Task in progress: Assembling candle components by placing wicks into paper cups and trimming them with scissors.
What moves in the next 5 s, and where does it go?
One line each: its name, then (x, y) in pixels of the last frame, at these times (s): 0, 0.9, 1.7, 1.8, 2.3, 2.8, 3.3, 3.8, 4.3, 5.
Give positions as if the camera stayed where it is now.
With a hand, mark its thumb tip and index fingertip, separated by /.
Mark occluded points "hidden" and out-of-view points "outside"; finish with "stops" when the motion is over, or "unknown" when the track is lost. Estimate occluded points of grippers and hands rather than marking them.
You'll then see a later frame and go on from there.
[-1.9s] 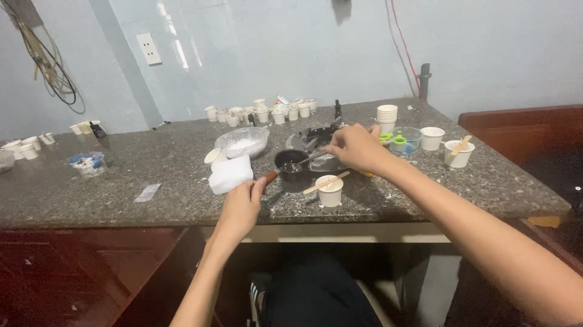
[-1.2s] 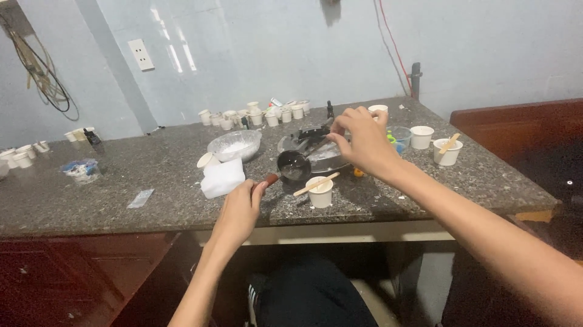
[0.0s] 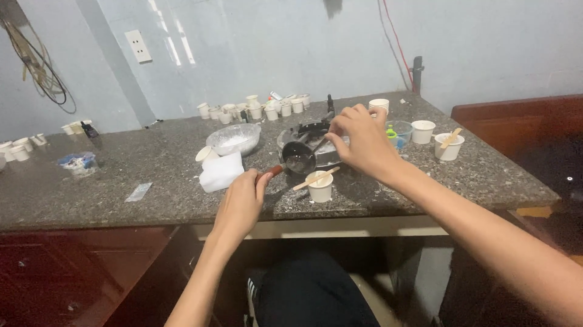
right hand: (332, 136)/(331, 136) (331, 148)/(332, 149) (330, 146)/(332, 148) (331, 144)/(333, 145) (328, 148)/(328, 149) (328, 139)/(332, 142) (328, 146)/(331, 148) (329, 144)/(332, 146) (328, 146)/(331, 147) (326, 149)/(327, 151)

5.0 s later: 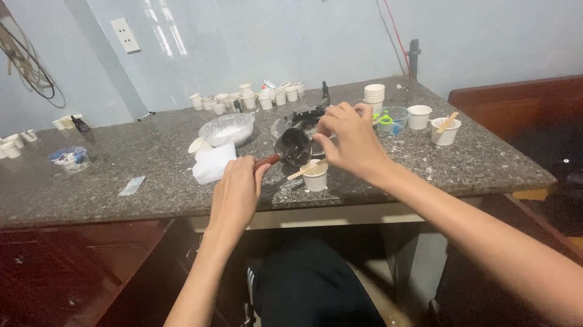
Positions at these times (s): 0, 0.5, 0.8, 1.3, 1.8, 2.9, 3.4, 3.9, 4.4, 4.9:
small black saucepan with wooden handle: (293, 148) (295, 147) (297, 146) (298, 146) (300, 144) (302, 140) (302, 140) (307, 137) (302, 132) (297, 133)
metal spoon: (308, 145) (315, 141) (314, 143) (315, 138) (317, 142) (325, 143) (325, 140) (331, 150) (327, 153) (332, 150)
left hand: (268, 167)/(257, 174) (272, 167)/(259, 171) (274, 166)/(261, 169) (276, 167)/(261, 170) (278, 167)/(262, 167) (280, 165)/(264, 161) (280, 165)/(263, 160) (285, 161)/(268, 157) (281, 157)/(264, 153) (274, 159)/(258, 154)
right hand: (317, 136)/(319, 138) (325, 132)/(328, 133) (323, 135)/(324, 136) (324, 128)/(326, 130) (325, 131)/(327, 133) (337, 136)/(337, 139) (343, 133)/(341, 137) (346, 136)/(346, 141) (344, 140)/(341, 145) (348, 130)/(346, 135)

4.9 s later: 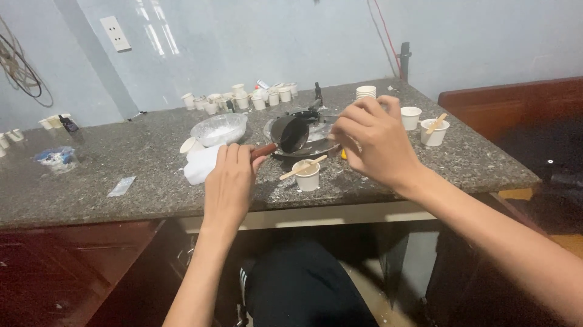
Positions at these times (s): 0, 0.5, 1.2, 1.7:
small black saucepan with wooden handle: (289, 134) (271, 138) (255, 169) (256, 163)
metal spoon: (323, 151) (324, 142) (268, 155) (267, 160)
left hand: (266, 160)/(250, 155) (246, 159)/(242, 170) (228, 174)/(232, 199) (236, 174)/(222, 172)
right hand: (339, 132)/(338, 137) (338, 129)/(340, 132) (282, 142)/(286, 144) (337, 117)/(340, 110)

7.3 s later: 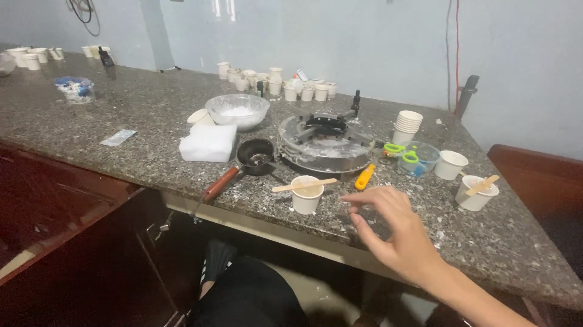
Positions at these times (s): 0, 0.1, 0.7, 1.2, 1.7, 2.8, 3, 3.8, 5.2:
white paper cup with wooden stick across it: (306, 194) (306, 194) (306, 194) (306, 194) (307, 199) (331, 200) stops
right hand: (352, 220)/(344, 202) (355, 217)/(347, 201) (374, 206)/(367, 182) (376, 203)/(367, 178) (377, 206)/(367, 183) (348, 294)/(332, 279) (347, 291)/(332, 277) (360, 238)/(351, 221) (377, 215)/(370, 199)

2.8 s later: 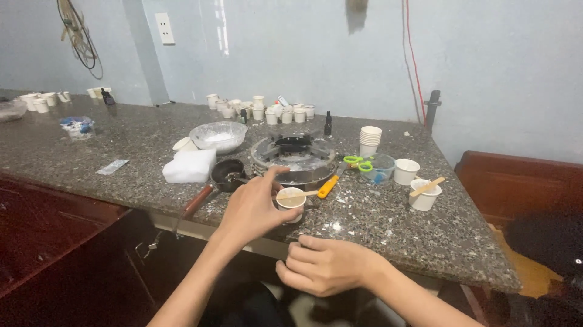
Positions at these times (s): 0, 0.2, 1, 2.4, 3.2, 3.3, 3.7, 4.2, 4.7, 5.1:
small clear plastic bag: (112, 166) (112, 166) (112, 166) (118, 159) (225, 107) (233, 130) (263, 159) (263, 172) (256, 175) (259, 178)
left hand: (298, 211)/(288, 172) (298, 212)/(287, 176) (118, 168)/(118, 160) (114, 172)/(109, 171) (231, 117)/(226, 114) (238, 136)/(235, 132) (266, 158)/(269, 153) (269, 169)/(274, 165) (270, 169)/(275, 166) (273, 175)/(279, 171)
right hand: (291, 274)/(282, 266) (292, 273)/(283, 265) (311, 233)/(303, 218) (325, 212)/(318, 200) (335, 202)/(331, 184) (333, 204)/(329, 186) (322, 218)/(316, 201) (326, 212)/(322, 197) stops

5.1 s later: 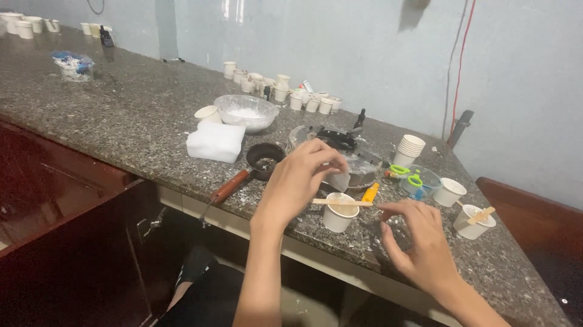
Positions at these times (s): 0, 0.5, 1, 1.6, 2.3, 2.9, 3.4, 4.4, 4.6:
small clear plastic bag: (337, 179) (338, 182) (337, 181) (330, 178) (353, 195) (353, 196) (357, 194) (363, 185) (362, 186)
left hand: (333, 175)/(344, 171) (327, 176)/(345, 176) (329, 176)/(344, 175) (321, 169)/(338, 170) (341, 192)/(361, 192) (337, 194)/(363, 192) (342, 197)/(365, 190) (350, 190)/(357, 168) (345, 196)/(342, 183)
right hand: (384, 228)/(380, 210) (382, 226)/(380, 209) (382, 227)/(381, 209) (382, 227)/(381, 209) (384, 226)/(382, 208) (384, 226)/(381, 208) (383, 229)/(375, 210) (368, 242)/(363, 201) (369, 243)/(363, 200)

